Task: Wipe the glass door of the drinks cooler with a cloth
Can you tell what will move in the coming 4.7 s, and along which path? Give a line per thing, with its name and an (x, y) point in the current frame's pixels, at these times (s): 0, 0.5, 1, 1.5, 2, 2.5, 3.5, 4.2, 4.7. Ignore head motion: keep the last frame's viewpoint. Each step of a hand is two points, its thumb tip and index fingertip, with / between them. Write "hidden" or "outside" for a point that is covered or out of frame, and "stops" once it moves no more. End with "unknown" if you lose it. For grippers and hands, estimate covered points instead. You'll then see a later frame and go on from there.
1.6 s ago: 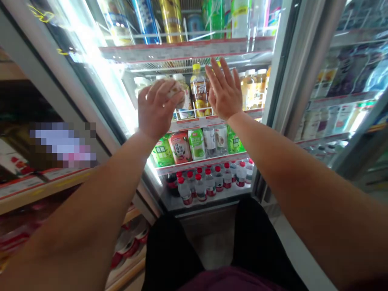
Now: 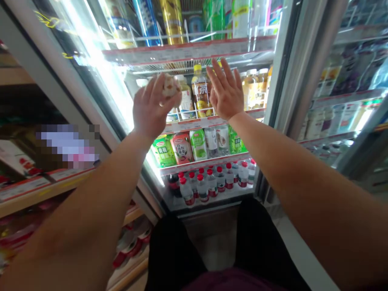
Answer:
beige patterned cloth: (165, 91) (162, 90) (169, 99) (167, 99) (160, 90) (165, 96) (175, 105) (179, 103) (180, 107)
left hand: (173, 102)/(178, 94) (170, 102)/(176, 94) (175, 106)/(180, 100) (174, 109)/(180, 101) (169, 99)/(169, 91) (173, 108)/(174, 97) (178, 110)/(182, 101) (181, 110)/(190, 104) (184, 112)/(192, 106)

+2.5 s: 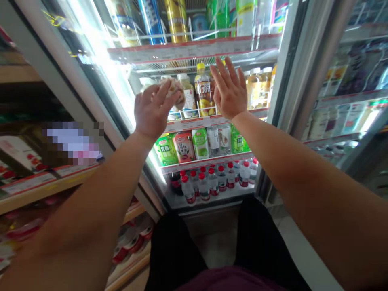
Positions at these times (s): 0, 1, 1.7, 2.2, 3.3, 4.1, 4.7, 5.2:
beige patterned cloth: (169, 95) (178, 103) (182, 101) (183, 105) (191, 109) (185, 111) (167, 93) (155, 88)
left hand: (176, 106)/(177, 96) (181, 109)/(185, 100) (184, 109)/(193, 103) (187, 111)/(195, 105) (195, 117)/(205, 114) (188, 118)/(198, 113) (176, 109)/(174, 95) (173, 112)/(162, 84)

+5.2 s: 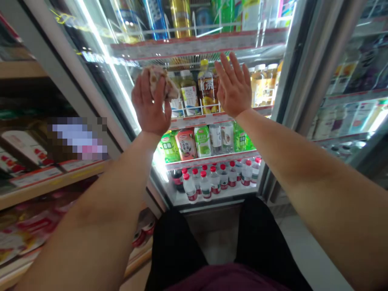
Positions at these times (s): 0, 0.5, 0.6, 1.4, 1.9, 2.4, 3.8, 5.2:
beige patterned cloth: (158, 84) (160, 87) (161, 88) (164, 92) (167, 91) (184, 91) (186, 97) (184, 94)
left hand: (176, 108)/(165, 80) (174, 105)/(164, 80) (175, 106)/(166, 82) (174, 106)/(170, 88) (177, 101)/(173, 85) (191, 106)/(193, 93) (189, 106)/(195, 97) (188, 105)/(194, 94)

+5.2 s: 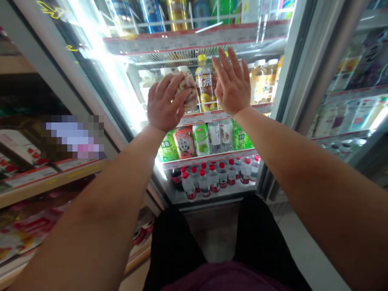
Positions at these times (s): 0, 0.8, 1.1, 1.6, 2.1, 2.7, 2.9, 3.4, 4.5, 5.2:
beige patterned cloth: (181, 91) (181, 91) (172, 80) (177, 86) (175, 86) (182, 91) (180, 84) (183, 87) (180, 96) (179, 96)
left hand: (185, 102)/(191, 91) (186, 103)/(191, 91) (180, 98)/(178, 76) (183, 102)/(184, 84) (181, 100)/(182, 83) (187, 99)/(192, 88) (189, 102)/(192, 82) (189, 100)/(195, 87) (186, 105)/(189, 97) (185, 105)/(188, 96)

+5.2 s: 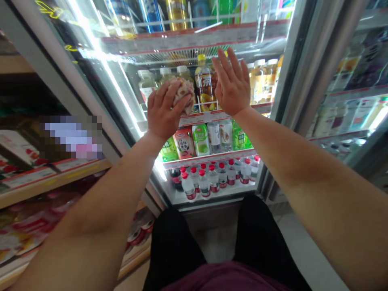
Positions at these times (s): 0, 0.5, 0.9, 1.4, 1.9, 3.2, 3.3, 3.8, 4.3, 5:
beige patterned cloth: (178, 96) (183, 98) (190, 89) (209, 81) (209, 81) (212, 77) (208, 89) (208, 89) (209, 89) (207, 85)
left hand: (185, 105)/(188, 97) (188, 108)/(193, 98) (191, 98)/(200, 85) (207, 87)/(220, 68) (187, 94)/(194, 73) (184, 99)/(189, 73) stops
right hand: (220, 84)/(209, 59) (220, 84)/(210, 59) (216, 82)/(209, 60) (205, 93)/(211, 59) (211, 91)/(207, 60) (218, 85)/(205, 68) (216, 96)/(202, 74) (217, 96)/(202, 74) (217, 100)/(202, 79) (215, 96)/(201, 74)

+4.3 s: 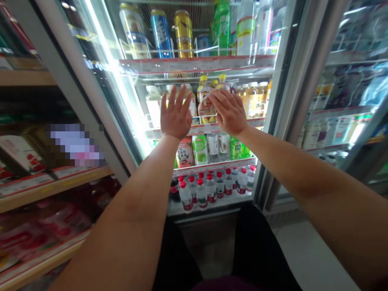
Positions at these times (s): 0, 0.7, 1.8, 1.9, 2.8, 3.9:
beige patterned cloth: (211, 105) (210, 102) (214, 99) (214, 95) (214, 98) (215, 99)
right hand: (218, 115)/(205, 97) (216, 111)/(204, 93) (219, 107)/(209, 86) (220, 105)/(210, 84) (219, 109)/(210, 88) (221, 111)/(211, 92)

